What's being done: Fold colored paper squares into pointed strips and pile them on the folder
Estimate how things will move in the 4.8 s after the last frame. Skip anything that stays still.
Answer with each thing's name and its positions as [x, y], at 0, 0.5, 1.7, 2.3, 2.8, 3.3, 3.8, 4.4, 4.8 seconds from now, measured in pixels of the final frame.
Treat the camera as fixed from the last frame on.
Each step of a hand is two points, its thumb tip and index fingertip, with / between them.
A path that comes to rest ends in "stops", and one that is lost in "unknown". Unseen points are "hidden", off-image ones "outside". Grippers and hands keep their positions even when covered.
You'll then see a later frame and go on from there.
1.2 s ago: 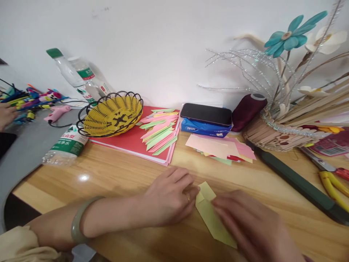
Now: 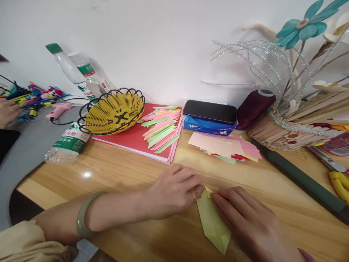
yellow paper: [213, 220] [212, 221] [214, 219] [211, 212] [207, 190] [207, 186] stops
left hand: [199, 190]/[198, 189] [200, 190]/[206, 185] [200, 193]/[201, 191] [208, 212]/[211, 204] [192, 198]/[195, 199] [194, 188]/[194, 193] [192, 187]/[193, 192] [190, 184]/[191, 190] [189, 185]/[191, 188]
right hand: [226, 212]/[210, 200] [227, 215]/[210, 201] [240, 216]/[216, 203] [225, 208]/[214, 197] [225, 208]/[222, 199] [226, 202]/[220, 201] [224, 195]/[222, 198] [222, 190]/[223, 196] [224, 188]/[224, 196]

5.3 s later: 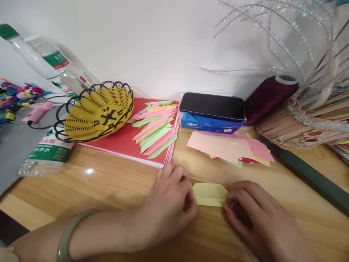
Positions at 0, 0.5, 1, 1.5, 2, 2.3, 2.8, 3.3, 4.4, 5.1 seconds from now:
yellow paper: [209, 194] [211, 194] [211, 198] [209, 199] [212, 211] [210, 212] [211, 210] [213, 209] [212, 203] [212, 201]
left hand: [189, 196]/[190, 199] [195, 205]/[200, 204] [185, 210]/[194, 203] [185, 217]/[193, 207] [207, 205]/[212, 191] [211, 203]/[213, 195] [195, 212]/[194, 207] [197, 213]/[197, 215] [197, 206]/[197, 212] [195, 199]/[194, 204]
right hand: [228, 201]/[228, 206] [253, 242]/[220, 218] [270, 251]/[233, 220] [265, 247]/[232, 215] outside/[211, 252] [249, 223]/[228, 204] [248, 232]/[223, 207] [236, 223]/[225, 211] [236, 216]/[230, 215] [229, 204]/[232, 212]

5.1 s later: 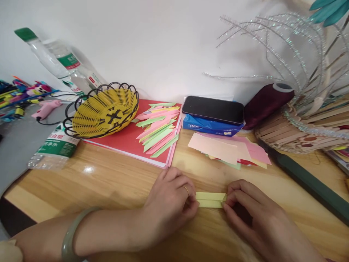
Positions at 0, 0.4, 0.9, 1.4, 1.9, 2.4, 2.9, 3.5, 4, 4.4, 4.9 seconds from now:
yellow paper: [210, 199] [210, 199] [206, 199] [208, 200] [208, 200] [217, 197] [208, 200] [209, 202] [210, 198] stops
left hand: [194, 197]/[193, 201] [194, 196]/[192, 201] [189, 196]/[189, 199] [192, 213]/[200, 202] [186, 220]/[199, 205] [188, 222]/[199, 204] [184, 215]/[196, 205] [197, 213]/[196, 208] [199, 196]/[197, 201] [196, 193]/[193, 197] [191, 189]/[191, 188]
right hand: [226, 203]/[229, 211] [227, 201]/[228, 207] [239, 231]/[212, 209] [241, 235]/[211, 210] [237, 223]/[215, 204] [214, 242]/[198, 207] [233, 249]/[219, 211] [245, 234]/[220, 208] [225, 203]/[222, 205] [227, 197]/[223, 202] [225, 196]/[224, 201]

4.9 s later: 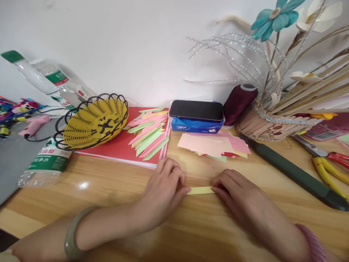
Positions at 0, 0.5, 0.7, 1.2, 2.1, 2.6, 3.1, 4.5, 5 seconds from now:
yellow paper: [200, 190] [196, 188] [196, 189] [195, 191] [208, 188] [208, 191] [210, 190] [155, 121] [144, 127]
left hand: [184, 186]/[183, 184] [195, 192]/[200, 187] [189, 199]/[197, 190] [172, 200]/[180, 193] [209, 192]/[208, 202] [210, 193]/[209, 210] [203, 193]/[196, 202] [146, 134]/[148, 139] [173, 142]/[177, 139]
right hand: [214, 187]/[214, 192] [217, 218]/[202, 190] [209, 227]/[199, 192] [217, 206]/[208, 188] [213, 190]/[211, 197] [214, 189]/[216, 204] [227, 186]/[231, 195] [245, 172]/[238, 176] [231, 157]/[224, 146]

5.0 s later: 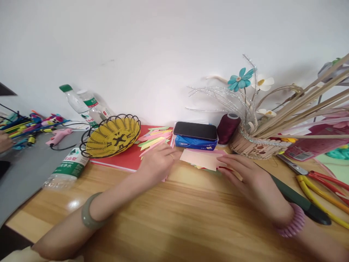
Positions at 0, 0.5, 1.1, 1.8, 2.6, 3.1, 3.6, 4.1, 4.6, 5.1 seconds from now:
peach paper: [200, 159] [205, 169] [208, 198] [209, 192] [209, 192] [209, 192] [209, 191] [210, 188] [208, 189] [206, 190]
left hand: [177, 155]/[180, 153] [192, 184]/[193, 183] [195, 202]/[197, 203] [188, 191]/[190, 192] [189, 185]/[191, 190] [189, 184]/[190, 190] [189, 184]/[194, 189] [185, 197]/[195, 188] [185, 200]/[193, 189] [190, 202]/[196, 194]
right hand: [223, 169]/[217, 160] [223, 194]/[211, 186] [233, 214]/[219, 206] [227, 193]/[229, 202] [225, 187]/[231, 198] [225, 189]/[229, 198] [226, 189]/[233, 198] [233, 193]/[226, 186] [207, 232]/[197, 193] [226, 258]/[216, 196]

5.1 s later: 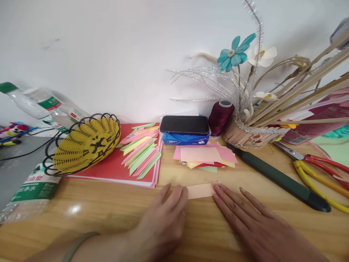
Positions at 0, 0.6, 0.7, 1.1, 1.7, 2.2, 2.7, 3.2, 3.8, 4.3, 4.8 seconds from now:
peach paper: [201, 191] [198, 192] [199, 192] [201, 191] [200, 196] [208, 194] [202, 218] [208, 198] [205, 192] [203, 191] [202, 189]
left hand: [183, 210]/[190, 198] [176, 211]/[186, 197] [177, 211]/[185, 198] [176, 209]/[184, 197] [174, 204]/[180, 204] [193, 192]/[193, 195] [191, 190]/[197, 204] [199, 239]/[205, 227] [193, 225]/[198, 211] [194, 238]/[198, 216] [197, 237]/[203, 214]
right hand: outside/[212, 199] outside/[215, 199] outside/[209, 197] outside/[194, 210] [231, 230]/[217, 198] [225, 200]/[208, 182] [226, 233]/[205, 226] [217, 221]/[208, 216] [214, 214]/[211, 221] [209, 204]/[209, 215] [208, 204]/[210, 213]

